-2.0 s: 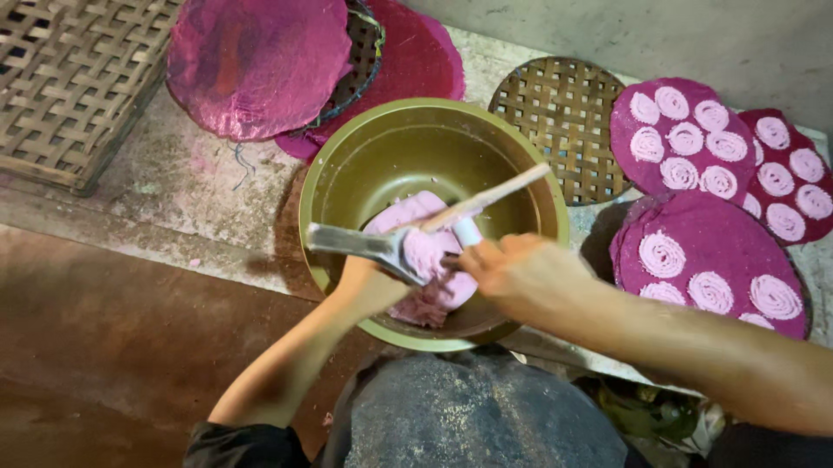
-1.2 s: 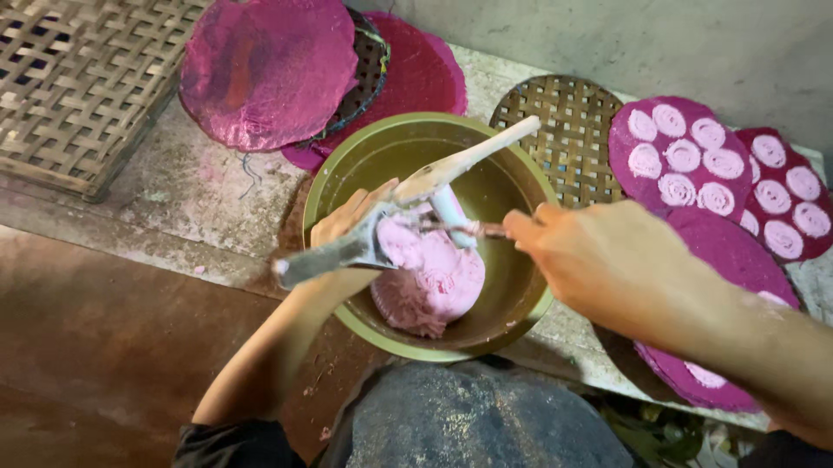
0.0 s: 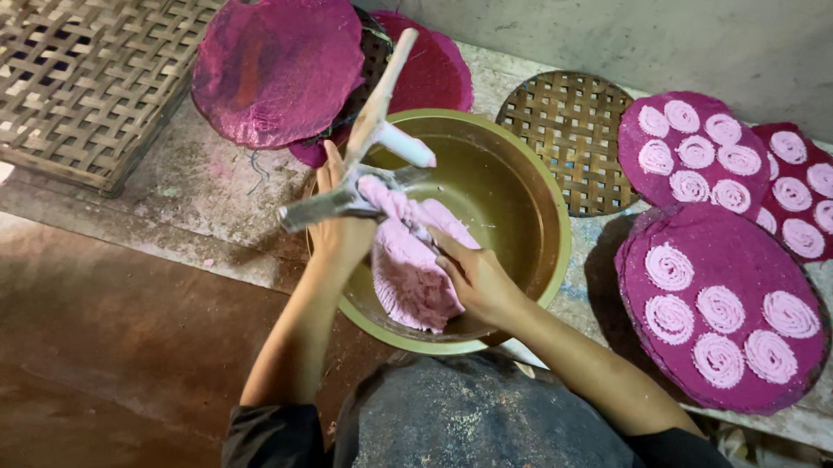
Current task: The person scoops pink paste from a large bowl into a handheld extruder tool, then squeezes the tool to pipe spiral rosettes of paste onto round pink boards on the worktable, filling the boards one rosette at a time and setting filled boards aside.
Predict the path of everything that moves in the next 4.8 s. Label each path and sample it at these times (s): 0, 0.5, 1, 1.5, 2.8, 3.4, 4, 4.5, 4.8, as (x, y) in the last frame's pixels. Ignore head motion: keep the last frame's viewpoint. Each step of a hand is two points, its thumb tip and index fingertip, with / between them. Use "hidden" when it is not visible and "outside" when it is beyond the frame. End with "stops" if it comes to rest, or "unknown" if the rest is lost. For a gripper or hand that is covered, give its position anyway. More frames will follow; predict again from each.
wooden lever paste extruder: (362, 186) (474, 235) (544, 307) (665, 324) outside (776, 342) (758, 298) (785, 292) (806, 281)
long flat scraper stick: (419, 231) (415, 251) (412, 271) (408, 289) stops
round pink mat with rosettes: (720, 306) (720, 306) (720, 306) (720, 306) (778, 304) (737, 323) stops
left hand: (385, 194)/(356, 158) (443, 265)/(451, 237) (546, 328)/(539, 293) (642, 347)/(649, 319) (645, 340)/(622, 294) (729, 252)/(718, 226) (688, 194)/(704, 207) (698, 176)/(723, 197) (722, 161)/(754, 182)
right hand: (442, 258)/(429, 224) (531, 210)/(545, 140) (616, 356)/(652, 328) (775, 430)/(682, 332) outside/(821, 403) outside/(783, 407) (801, 343)/(770, 385) (830, 342)/(801, 390) outside/(811, 372)

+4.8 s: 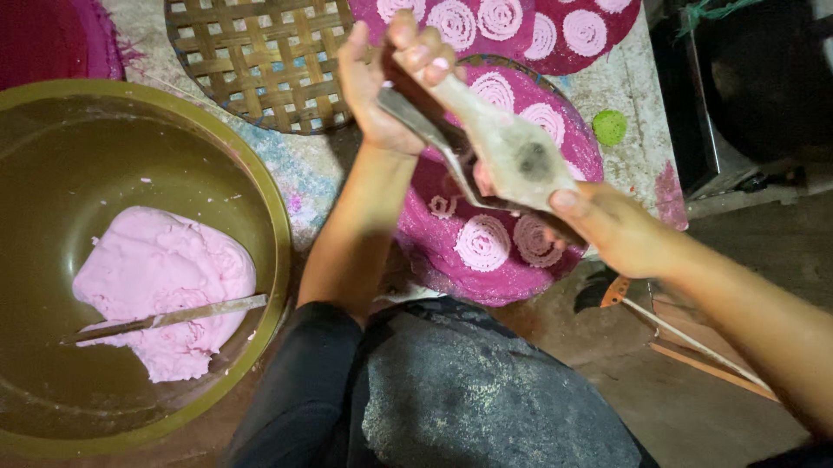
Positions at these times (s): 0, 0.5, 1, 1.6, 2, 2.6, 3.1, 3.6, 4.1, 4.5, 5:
wooden lever paste extruder: (501, 153) (496, 151) (509, 146) (527, 158) (564, 183) (576, 176) (615, 195) (623, 193) (628, 202) (636, 206) (636, 181)
left hand: (356, 24)/(398, 45) (341, 16)/(390, 39) (364, 16)/(411, 38) (396, 25)/(439, 47) (468, 174)/(485, 161) (456, 184)/(459, 173) (441, 180)/(459, 175) (468, 192)/(490, 157) (469, 189)/(477, 143) (465, 186)/(471, 139) (308, 180)/(316, 142)
right hand: (558, 196)/(548, 235) (552, 192)/(546, 235) (565, 181)/(560, 229) (577, 197)/(569, 241) (620, 226)/(596, 269) (617, 225)/(563, 228) (660, 255)/(593, 214) (666, 256)/(591, 232) (668, 263)/(592, 233) (677, 268)/(593, 240) (669, 242)/(624, 250)

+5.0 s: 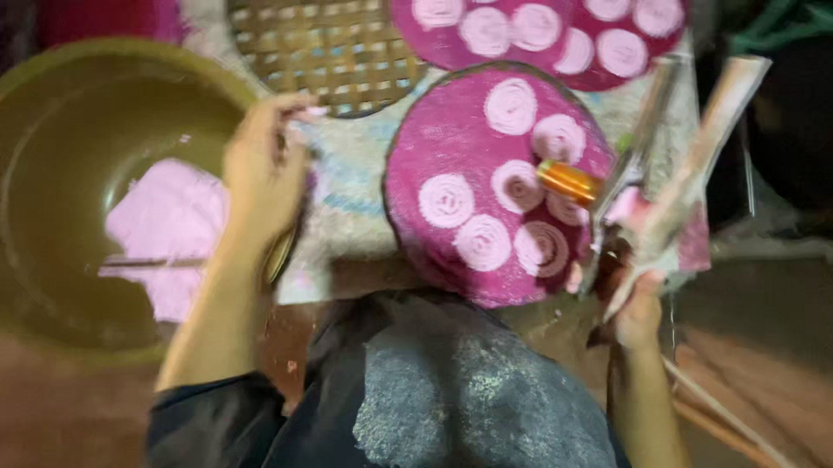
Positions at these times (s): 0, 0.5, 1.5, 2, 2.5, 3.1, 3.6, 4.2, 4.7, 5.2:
wooden lever paste extruder: (638, 202) (576, 131) (479, 50) (490, 47) (478, 47) (468, 63) (517, 41) (482, 34) (469, 41) (442, 47)
left hand: (294, 146)/(304, 110) (284, 142)/(265, 84) outside outside outside outside outside outside (433, 66)/(432, 16) outside
right hand: (662, 268)/(618, 272) (643, 186)/(568, 178) (541, 106)/(531, 134) (551, 107)/(550, 159) (537, 103)/(538, 160) (522, 113)/(516, 160) (568, 94)/(553, 126) (530, 87)/(512, 105) (517, 86)/(517, 122) (485, 81)/(474, 112)

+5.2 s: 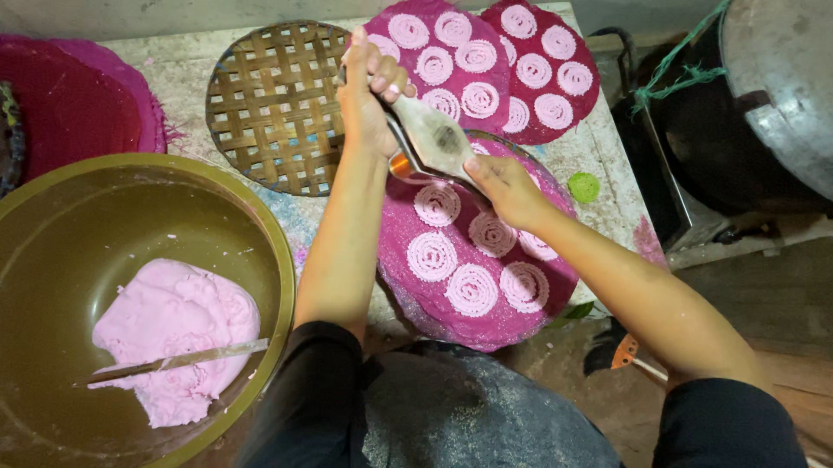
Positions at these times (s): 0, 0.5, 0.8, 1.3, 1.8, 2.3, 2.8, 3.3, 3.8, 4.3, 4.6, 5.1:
wooden lever paste extruder: (429, 137) (428, 149) (454, 155) (559, 231) (629, 275) (662, 272) (622, 245) (604, 244) stops
round pink mat with rosettes: (479, 241) (479, 241) (479, 241) (479, 241) (479, 241) (479, 241) (480, 240) (479, 236) (475, 237) (460, 239) stops
left hand: (350, 15)/(369, 59) (394, 183)/(380, 154) (411, 219)/(404, 196) (436, 233)/(429, 209) (429, 229)/(440, 226) (418, 234)/(436, 205) (399, 256)/(392, 236) (399, 258)/(394, 235) (401, 256)/(403, 233) (392, 239)/(398, 217) (383, 242)/(389, 217) (387, 239)/(391, 213)
right hand: (462, 155)/(454, 179) (467, 176)/(462, 201) (489, 185)/(481, 213) (596, 284)/(546, 280) (653, 335)/(600, 308) (681, 323)/(635, 300) (612, 267)/(651, 278) (609, 265)/(619, 249) (588, 244)/(601, 242) (572, 256)/(582, 250) (564, 251)/(579, 246) (573, 241)/(579, 240)

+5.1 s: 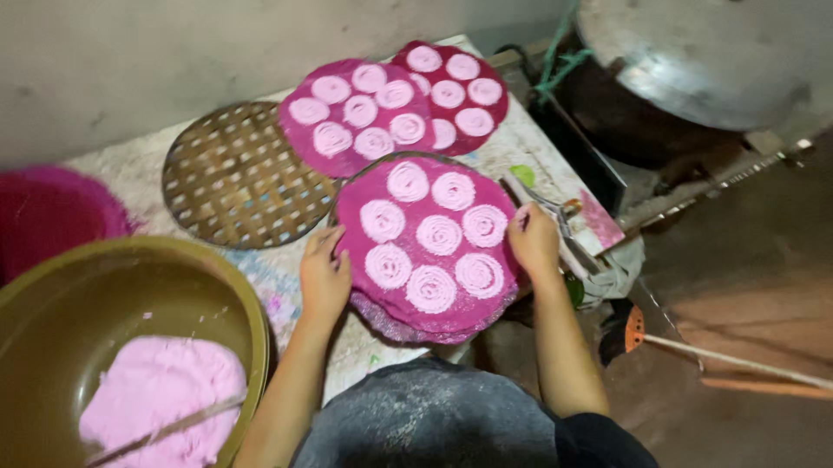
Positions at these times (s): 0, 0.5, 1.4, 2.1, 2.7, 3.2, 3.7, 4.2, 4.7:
wooden lever paste extruder: (557, 221) (557, 221) (557, 221) (514, 173) outside outside outside outside outside
long flat scraper stick: (169, 429) (169, 429) (169, 429) (169, 429) (169, 429) (139, 434) (112, 439) (150, 405) (239, 407)
round pink mat with rosettes: (427, 244) (421, 184) (266, 152) stops
left hand: (344, 251)/(342, 227) (290, 147)/(292, 115) (261, 202)/(250, 162) (447, 294)/(428, 243) outside/(280, 466) outside outside (28, 467)/outside outside
right hand: (510, 210)/(515, 207) (485, 128)/(484, 122) (504, 178)/(531, 142) (545, 218)/(539, 181) outside (165, 346)/(138, 359) (169, 428)/(153, 415) (185, 383)/(166, 379) (257, 389)/(231, 402)

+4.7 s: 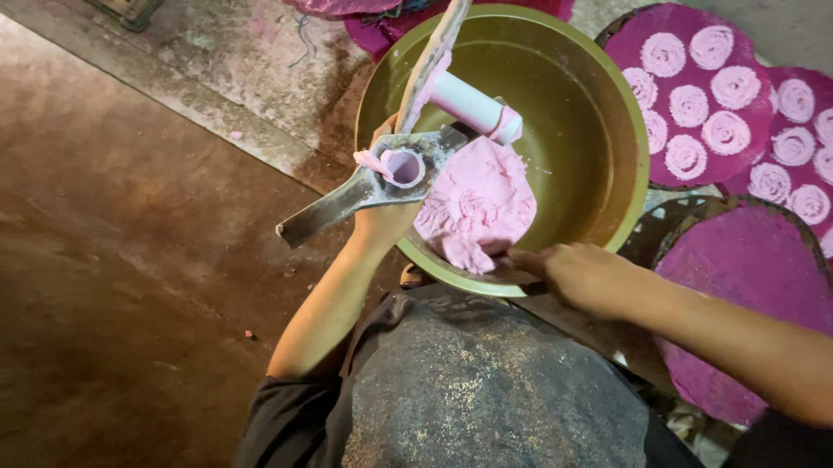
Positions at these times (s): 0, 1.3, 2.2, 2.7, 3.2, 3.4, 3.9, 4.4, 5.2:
wooden lever paste extruder: (404, 159) (464, 164) (430, 101) (424, 73) (540, 146) (620, 238) (757, 402) outside (805, 373)
long flat scraper stick: (501, 260) (497, 195) (449, 81) (471, 135) (451, 184) (444, 202) stops
left hand: (437, 165)/(404, 116) (481, 172)/(489, 127) (442, 117)/(418, 64) (450, 87)/(435, 33) (526, 204)/(563, 186) (590, 292)/(613, 243) (721, 418)/(743, 376) outside (775, 252)/(789, 262)
right hand: (554, 277)/(511, 256) (540, 211)/(529, 190) (510, 159)/(500, 102) (494, 163)/(490, 132) (657, 150)/(636, 70) (819, 232)/(768, 140) outside outside outside/(781, 455)

